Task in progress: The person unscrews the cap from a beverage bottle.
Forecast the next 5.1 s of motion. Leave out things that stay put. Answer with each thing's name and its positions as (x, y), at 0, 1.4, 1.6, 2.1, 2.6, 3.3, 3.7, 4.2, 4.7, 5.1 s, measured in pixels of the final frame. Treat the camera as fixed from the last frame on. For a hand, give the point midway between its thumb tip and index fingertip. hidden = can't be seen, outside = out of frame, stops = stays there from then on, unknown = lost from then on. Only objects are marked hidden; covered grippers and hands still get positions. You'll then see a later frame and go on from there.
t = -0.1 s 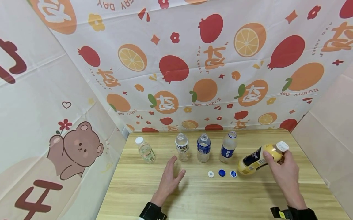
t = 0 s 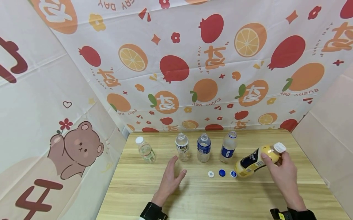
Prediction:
yellow juice bottle with black label: (258, 160) (218, 164) (216, 165) (211, 166) (210, 166) (202, 168) (202, 171) (201, 171) (201, 174) (201, 174)
white juice bottle cap: (280, 147) (235, 153) (232, 153) (223, 155) (221, 155) (218, 159) (219, 162) stops
left hand: (179, 166) (208, 168) (210, 169) (211, 169) (210, 169) (202, 172) (202, 174) (202, 175) (205, 178) (205, 179)
right hand: (271, 155) (227, 158) (223, 158) (214, 161) (212, 161) (219, 157) (215, 162) (215, 164) stops

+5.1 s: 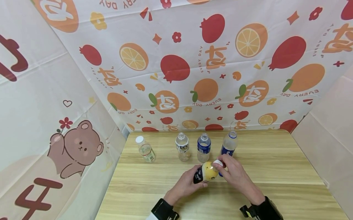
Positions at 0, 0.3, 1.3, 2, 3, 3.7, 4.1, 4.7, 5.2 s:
left hand: (205, 179) (205, 180) (201, 171) (203, 174) (202, 174) (204, 175) (203, 174) (203, 175) (206, 179)

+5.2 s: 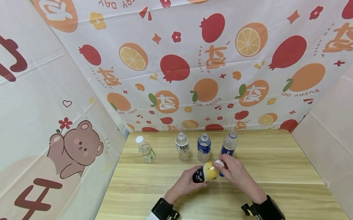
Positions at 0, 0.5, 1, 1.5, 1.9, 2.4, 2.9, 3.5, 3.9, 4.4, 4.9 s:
yellow juice bottle with black label: (201, 175) (202, 172) (201, 171) (201, 174) (201, 177) (202, 172) (202, 172) (201, 171) (201, 174) (201, 172) (201, 168)
left hand: (206, 179) (203, 176) (203, 176) (204, 180) (206, 185) (204, 177) (204, 176) (203, 176) (204, 180) (204, 178) (200, 172)
right hand: (216, 167) (216, 164) (214, 163) (213, 166) (213, 169) (215, 163) (214, 163) (213, 165) (212, 167) (213, 165) (214, 160)

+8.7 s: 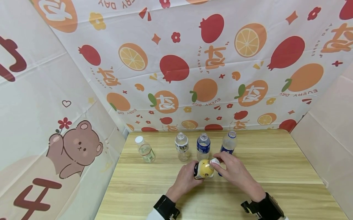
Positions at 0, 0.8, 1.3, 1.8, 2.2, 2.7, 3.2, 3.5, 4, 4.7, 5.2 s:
yellow juice bottle with black label: (200, 170) (200, 171) (199, 170) (200, 171) (200, 172) (199, 172) (199, 172) (199, 171) (190, 170) (181, 169) (178, 170)
white juice bottle cap: (215, 162) (215, 162) (215, 162) (215, 163) (215, 163) (215, 163) (215, 163) (216, 160) (214, 161) (205, 167) (200, 170)
left hand: (201, 175) (201, 175) (201, 175) (200, 176) (200, 177) (200, 177) (200, 177) (199, 176) (190, 174) (181, 174) (179, 175)
right hand: (212, 164) (212, 165) (212, 165) (211, 166) (212, 167) (213, 166) (211, 167) (213, 163) (211, 164) (202, 171) (198, 174)

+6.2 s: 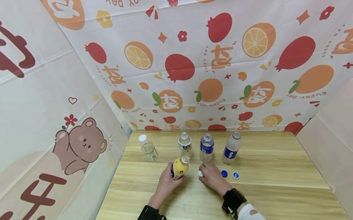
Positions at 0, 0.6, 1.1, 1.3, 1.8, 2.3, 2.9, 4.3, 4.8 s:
yellow juice bottle with black label: (178, 169) (174, 164) (171, 157) (170, 154) (168, 148) (170, 148) (172, 149) stops
left hand: (179, 174) (175, 167) (173, 158) (172, 156) (166, 148) (169, 148) (169, 150) (143, 147) (144, 150)
right hand: (199, 178) (199, 177) (204, 174) (207, 174) (208, 175) (209, 175) (209, 175) (208, 169) (208, 168)

